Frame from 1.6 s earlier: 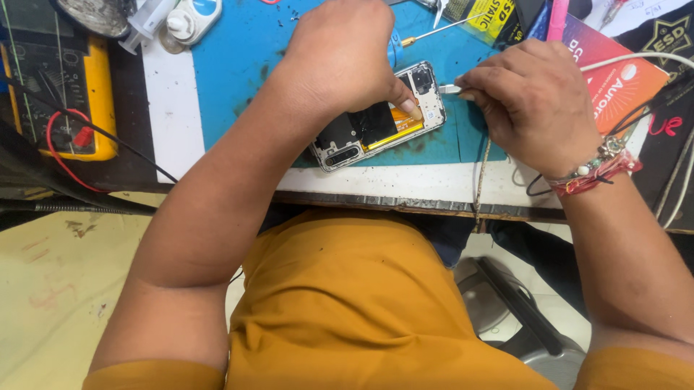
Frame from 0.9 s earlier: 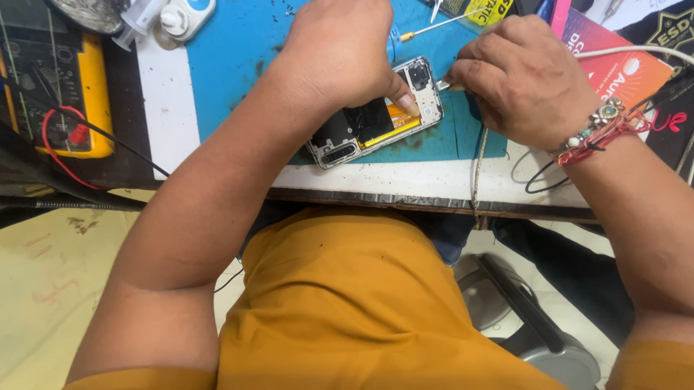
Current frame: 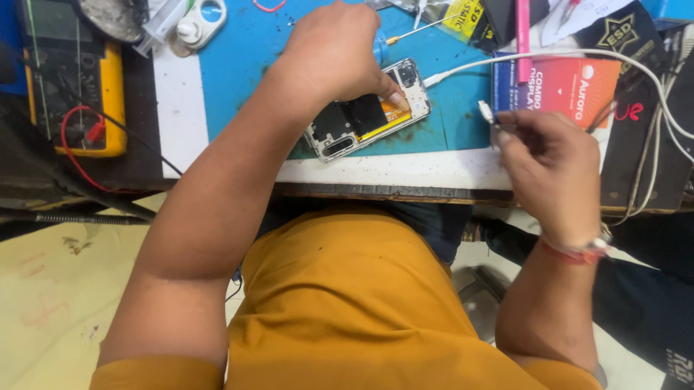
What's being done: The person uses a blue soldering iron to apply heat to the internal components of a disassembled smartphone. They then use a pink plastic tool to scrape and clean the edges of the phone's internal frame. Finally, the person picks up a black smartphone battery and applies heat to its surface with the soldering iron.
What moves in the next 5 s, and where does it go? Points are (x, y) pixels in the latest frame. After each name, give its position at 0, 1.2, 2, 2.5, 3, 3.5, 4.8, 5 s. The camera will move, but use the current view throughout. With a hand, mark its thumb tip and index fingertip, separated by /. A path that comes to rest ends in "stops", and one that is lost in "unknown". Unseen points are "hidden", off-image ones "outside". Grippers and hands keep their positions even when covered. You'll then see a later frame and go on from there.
disassembled smartphone: (367, 112) (386, 105) (386, 105) (386, 105) (386, 105) (382, 103) stops
blue soldering iron: (378, 47) (367, 117) (379, 127) (481, 179) (479, 191) (473, 185) (468, 179) (469, 180)
braided power cable with white plug: (487, 112) (419, 166) (423, 177) hidden hidden hidden hidden hidden
left hand: (394, 105)/(359, 52) (319, 42)/(337, 64) (337, 57)/(359, 77) (433, 201)/(435, 147) (401, 147)/(395, 95) (399, 143)/(427, 102) stops
right hand: (506, 133)/(507, 115) (418, 175)/(430, 166) (417, 176)/(434, 169) (469, 189)/(481, 162) (455, 194)/(490, 174) (453, 186)/(485, 172) (449, 178)/(480, 168) (450, 180)/(481, 171)

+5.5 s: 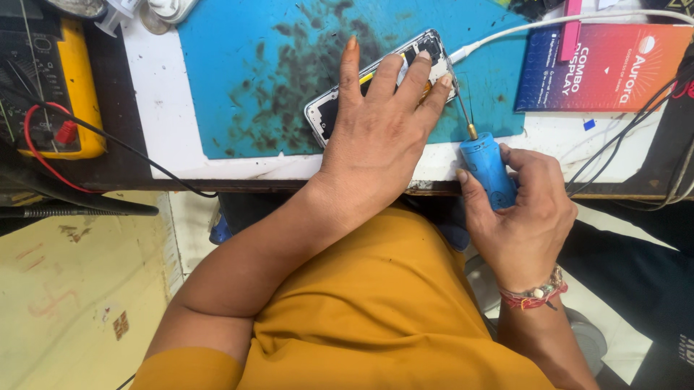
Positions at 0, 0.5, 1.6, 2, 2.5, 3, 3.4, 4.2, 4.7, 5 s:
blue soldering iron: (488, 172) (486, 172) (482, 156) (482, 154) (486, 150) (486, 149) (489, 149) (488, 150) (485, 151) (492, 151)
right hand: (464, 171)/(502, 163) (461, 168)/(501, 161) (459, 156)/(496, 145) (458, 155)/(496, 144) (465, 154)/(500, 133) (466, 155)/(501, 128) (468, 156)/(504, 128) (470, 158)/(502, 128) (466, 160)/(498, 125) (466, 154)/(507, 133)

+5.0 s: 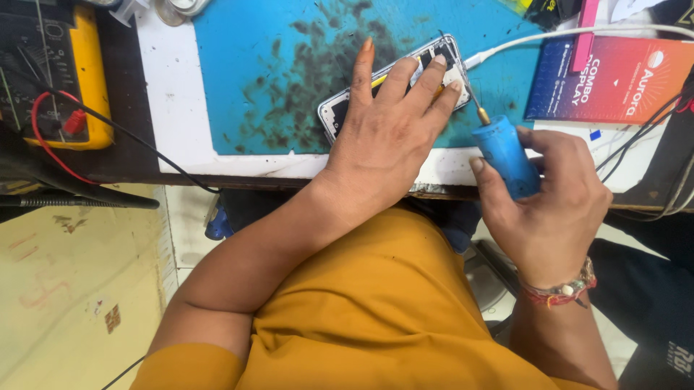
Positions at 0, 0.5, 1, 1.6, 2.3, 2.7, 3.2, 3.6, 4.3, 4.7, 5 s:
blue soldering iron: (506, 158) (491, 260) (491, 259) (506, 205) (504, 203) (489, 208) (509, 208) (509, 208) (507, 203) (503, 200) (505, 197)
left hand: (420, 125)/(454, 80) (388, 238)/(397, 231) (214, 170)/(218, 176) (395, 158)/(361, 70) (395, 157)/(359, 71) stops
right hand: (480, 160)/(523, 141) (477, 287)/(482, 240) (484, 287)/(486, 245) (482, 199)/(520, 196) (481, 197)/(519, 193) (470, 207)/(506, 191) (488, 205)/(526, 198) (487, 203)/(524, 197) (483, 197)/(520, 194) stops

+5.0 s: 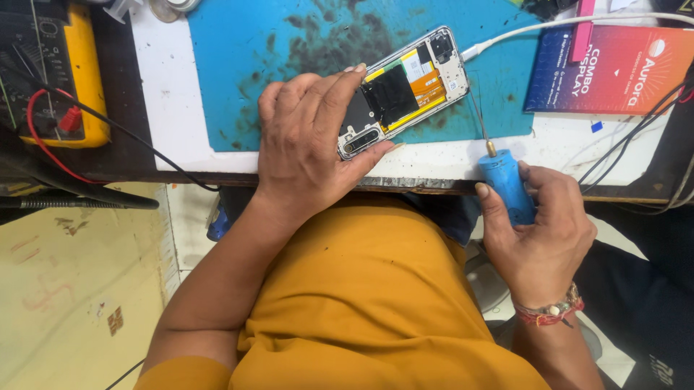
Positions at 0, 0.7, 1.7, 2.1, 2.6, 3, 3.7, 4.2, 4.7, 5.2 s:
disassembled smartphone: (390, 94) (392, 93) (384, 89) (384, 89) (396, 94) (356, 96) (382, 88) (389, 85) stops
blue soldering iron: (507, 188) (506, 181) (470, 207) (464, 246) (472, 197) (437, 126) (490, 199) (485, 196) (477, 178) (463, 135)
left hand: (393, 150)/(357, 68) (394, 149)/(359, 69) (377, 185)/(378, 150) (331, 213)/(338, 210) (359, 166)/(331, 89) (371, 219)/(339, 153) (394, 221)/(387, 164) (430, 171)/(423, 103) (431, 172)/(422, 93) (426, 165)/(409, 84)
right hand: (482, 186)/(524, 181) (482, 177)/(521, 172) (444, 225)/(479, 186) (451, 275)/(465, 232) (485, 186)/(466, 146) (455, 89)/(419, 73) (471, 204)/(493, 168) (460, 199)/(496, 174) (453, 177)/(490, 155) (440, 138)/(476, 113)

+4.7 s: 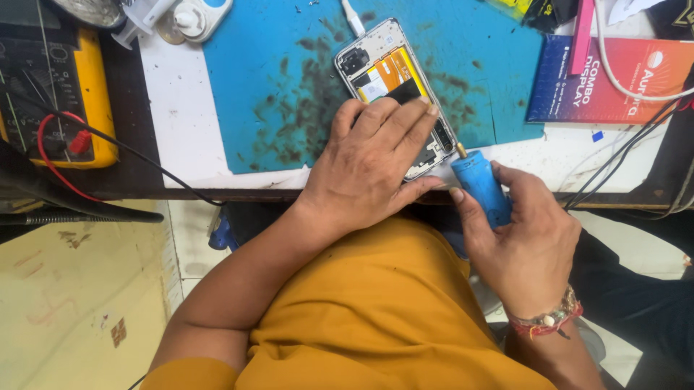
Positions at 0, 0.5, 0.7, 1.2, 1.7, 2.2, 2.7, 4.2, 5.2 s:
disassembled smartphone: (396, 99) (393, 98) (392, 97) (389, 98) (388, 99) (389, 98) (389, 97) (381, 95) (389, 106)
blue soldering iron: (483, 191) (470, 149) (467, 142) (466, 139) (469, 135) (471, 133) (472, 131) (653, 67) (636, 82)
pink plastic scraper tool: (582, 35) (582, 35) (582, 35) (582, 35) (582, 35) (582, 35) (582, 35) (566, 16) (531, 137)
left hand: (437, 185)/(428, 108) (431, 177)/(415, 99) (432, 174)/(414, 99) (434, 171)/(414, 98) (433, 171)/(414, 99) (432, 172)/(414, 99) (431, 172)/(414, 99) (440, 171)/(442, 126) (366, 167)/(331, 95)
right hand: (458, 190)/(496, 168) (446, 152)/(482, 128) (442, 148)/(478, 122) (439, 142)/(477, 120) (441, 140)/(478, 121) (442, 138)/(480, 120) (444, 134)/(480, 113) (573, 53)/(586, 48) (478, 115)/(486, 102)

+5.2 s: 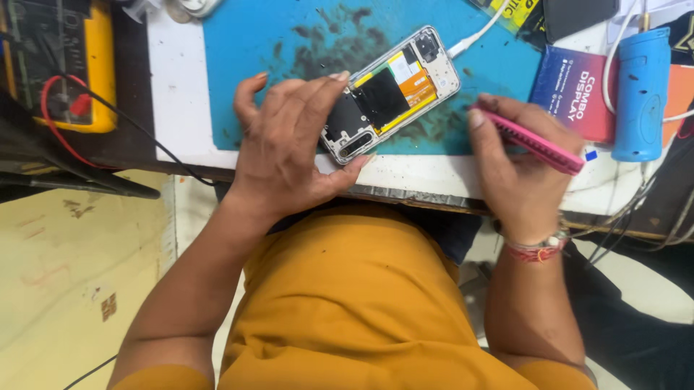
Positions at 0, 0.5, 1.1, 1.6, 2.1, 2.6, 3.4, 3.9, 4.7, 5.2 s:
pink plastic scraper tool: (528, 141) (483, 143) (460, 161) (489, 144) (448, 179) (495, 146) (458, 163) (427, 186) (415, 190) (471, 143)
left hand: (363, 157)/(333, 82) (366, 153)/(330, 84) (365, 152)/(331, 89) (364, 153)/(334, 91) (366, 151)/(334, 93) (366, 153)/(335, 96) (361, 166)/(337, 88) (366, 166)/(338, 88) (361, 170)/(336, 81) (360, 167)/(326, 82)
right hand: (474, 113)/(483, 100) (437, 124)/(444, 110) (424, 130)/(429, 126) (444, 116)/(451, 111) (419, 143)/(423, 140) (462, 113)/(472, 107) (410, 138)/(417, 136) (397, 150)/(402, 146) (379, 174)/(382, 165) (476, 209)/(490, 81)

